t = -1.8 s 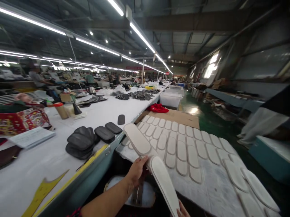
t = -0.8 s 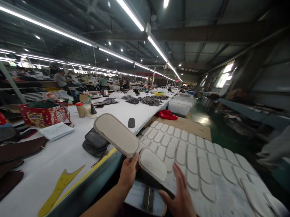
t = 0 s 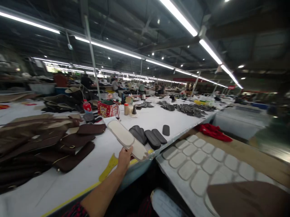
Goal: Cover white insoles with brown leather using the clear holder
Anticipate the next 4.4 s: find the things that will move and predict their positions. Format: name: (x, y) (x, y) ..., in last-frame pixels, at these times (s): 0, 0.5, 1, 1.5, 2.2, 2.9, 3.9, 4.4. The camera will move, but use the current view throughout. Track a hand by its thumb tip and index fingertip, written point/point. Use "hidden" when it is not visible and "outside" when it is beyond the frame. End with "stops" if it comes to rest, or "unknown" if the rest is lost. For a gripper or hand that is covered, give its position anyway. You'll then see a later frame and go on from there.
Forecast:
white two-section insole piece: (127, 140) (114, 151) (109, 154) stops
white oval insole with brown backing: hidden hidden (216, 211) outside (178, 214) (179, 211) outside outside
clear oval holder with metal hinge: (167, 205) (167, 205) (167, 205) (167, 205) hidden hidden outside outside
left hand: (132, 146)/(132, 146) (109, 146)/(107, 144) (116, 148)/(115, 146) outside (152, 185)/(159, 189) (155, 193)/(158, 190) (155, 191)/(155, 193) (156, 193)/(154, 196)

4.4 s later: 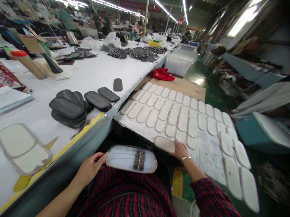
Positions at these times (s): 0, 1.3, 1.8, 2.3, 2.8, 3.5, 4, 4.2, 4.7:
white oval insole with brown backing: (167, 145) (167, 147) (167, 147) (167, 147) (167, 147) (166, 144) (168, 143) (173, 146) (179, 155)
left hand: (108, 156)/(109, 157) (108, 152)/(105, 159) (108, 154)/(103, 158) (109, 155)/(105, 156) (109, 152)/(104, 159) (104, 157)/(103, 144) (125, 165)/(128, 153) (151, 161)/(158, 155) (157, 160)/(159, 164)
right hand: (172, 152)/(174, 140) (155, 161)/(157, 169) (155, 163)/(157, 171) (156, 161)/(156, 170) (157, 165)/(158, 168) (170, 156)/(171, 142) (166, 155)/(175, 141) (168, 159)/(176, 148) (176, 168)/(182, 155)

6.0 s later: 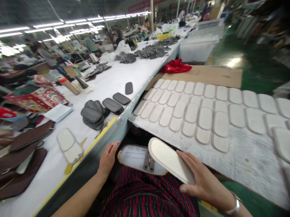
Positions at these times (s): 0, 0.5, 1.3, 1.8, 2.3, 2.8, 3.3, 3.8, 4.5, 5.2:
white oval insole with brown backing: (171, 160) (134, 159) (131, 158) (128, 157) (137, 157) (139, 157) (138, 158) (138, 157) (134, 160) (135, 158)
left hand: (117, 145)/(120, 144) (115, 153)/(123, 148) (122, 155)/(124, 147) (136, 171)/(141, 160) (147, 185)/(155, 163) (145, 182)/(156, 163) (146, 185)/(156, 163) (146, 187)/(156, 164) (135, 185)/(138, 158) (121, 151)/(119, 151)
right hand: (179, 187)/(177, 153) (143, 172)/(144, 148) (141, 173)/(142, 148) (139, 173)/(142, 147) (175, 150)/(172, 140) (172, 160)/(172, 164) (168, 163)/(169, 170) (167, 163)/(168, 169) (160, 161)/(168, 167) (162, 162)/(169, 168)

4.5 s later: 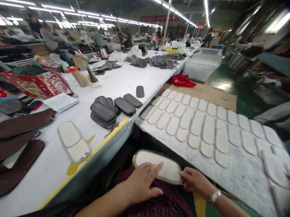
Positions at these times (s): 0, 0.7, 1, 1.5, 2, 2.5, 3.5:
white oval insole with brown backing: (158, 167) (157, 165) (158, 165) (163, 170) (158, 167) (160, 168) (158, 165)
left hand: (162, 193)/(162, 165) (139, 155)/(135, 154) (147, 154)/(147, 139) (162, 165)/(168, 160) (143, 157)/(152, 151) (146, 161)/(152, 152) (158, 175)/(160, 171)
right hand: (178, 170)/(185, 177) (179, 171)/(185, 179) (179, 167)/(180, 158) (172, 179)/(168, 161) (153, 149)/(153, 157) (154, 147)/(151, 148) (170, 181)/(171, 177)

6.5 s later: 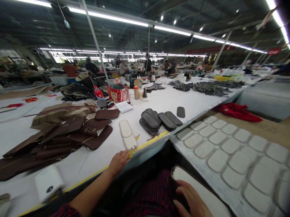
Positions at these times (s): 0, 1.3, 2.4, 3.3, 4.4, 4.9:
white oval insole with brown backing: (199, 193) (196, 188) (196, 185) (199, 187) stops
yellow flat forked tool: (131, 153) outside outside outside outside outside
left hand: (130, 159)/(131, 155) outside/(222, 195) outside/(224, 191) outside/(231, 197) outside/(232, 190) outside/(230, 185)
right hand: (178, 201)/(177, 193) outside (238, 201)/(238, 214) (241, 214)/outside (236, 207)/outside (241, 204)/(241, 212)

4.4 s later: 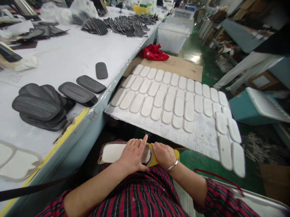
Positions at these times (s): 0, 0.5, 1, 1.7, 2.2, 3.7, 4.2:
white oval insole with brown backing: (126, 153) (125, 155) (127, 156) (128, 158) (125, 157) (129, 161) (125, 159)
yellow flat forked tool: (156, 155) (156, 148) (133, 137) (119, 140) (146, 155) (106, 194) (154, 194)
left hand: (149, 171)/(148, 136) (147, 169)/(146, 134) (92, 148)/(108, 142) (99, 151)/(107, 145) (104, 150)/(111, 143) (111, 152)/(112, 146) (100, 163)/(104, 145)
right hand: (153, 144)/(155, 150) (154, 141)/(156, 144) (122, 134)/(130, 136) (102, 147)/(111, 144) (141, 150)/(141, 152) (103, 185)/(109, 181) (150, 189)/(149, 186)

